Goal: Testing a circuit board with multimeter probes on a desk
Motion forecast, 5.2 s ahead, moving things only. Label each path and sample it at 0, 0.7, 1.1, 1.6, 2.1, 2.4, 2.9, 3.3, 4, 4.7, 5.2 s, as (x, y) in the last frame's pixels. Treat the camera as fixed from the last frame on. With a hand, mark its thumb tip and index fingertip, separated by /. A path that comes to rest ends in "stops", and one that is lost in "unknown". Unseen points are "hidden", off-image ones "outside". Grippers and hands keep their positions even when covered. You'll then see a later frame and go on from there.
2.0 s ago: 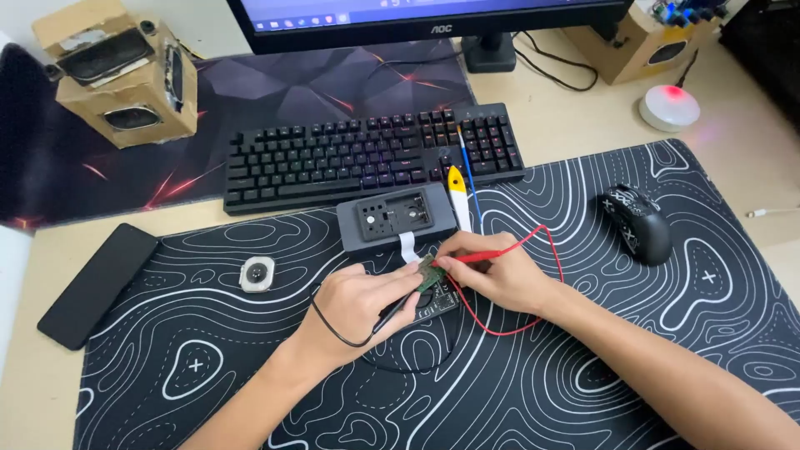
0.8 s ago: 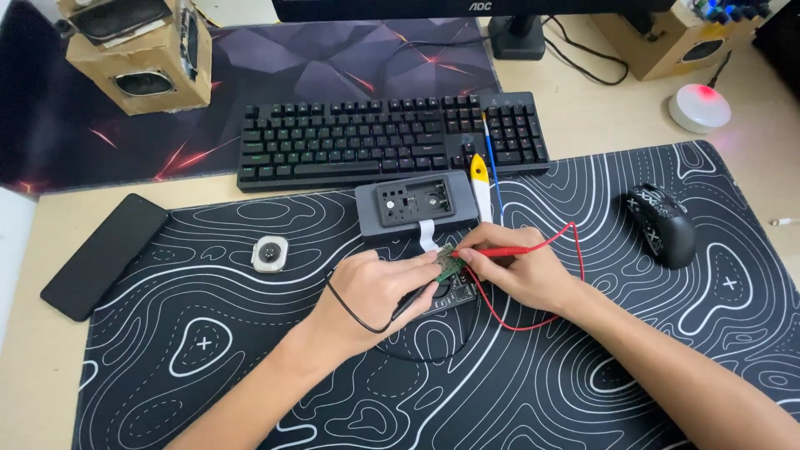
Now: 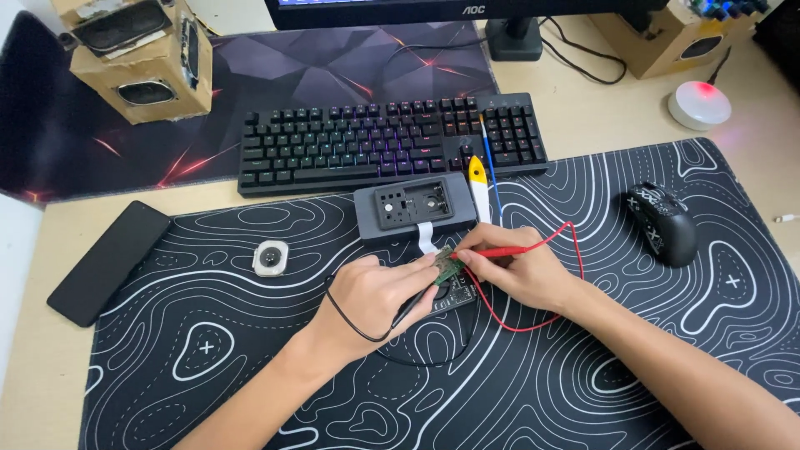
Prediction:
black multimeter probe: (409, 306) (401, 297) (399, 290) (399, 289) (397, 289) (396, 291) (401, 293) stops
left hand: (435, 284)/(440, 275) (423, 282)/(435, 271) (420, 280)/(439, 268) (428, 291)/(441, 268) (421, 281)/(434, 271) (419, 281)/(431, 273) (425, 281)/(437, 272) (425, 281)/(437, 271) (425, 278)/(437, 272) (434, 279)/(444, 271) (427, 281)/(437, 272)

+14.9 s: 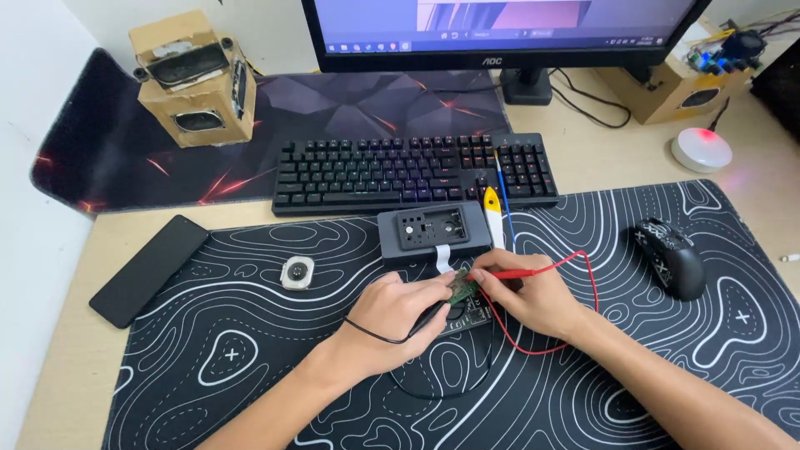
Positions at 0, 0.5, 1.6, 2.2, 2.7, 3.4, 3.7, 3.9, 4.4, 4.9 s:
left hand: (446, 308)/(449, 303) (444, 307)/(453, 297) (447, 308)/(458, 290) (445, 307)/(453, 299) (444, 309)/(444, 308) (445, 310)/(446, 307) (446, 308)/(441, 311) (442, 309)/(448, 303) (446, 307)/(452, 301) (449, 307)/(454, 300)

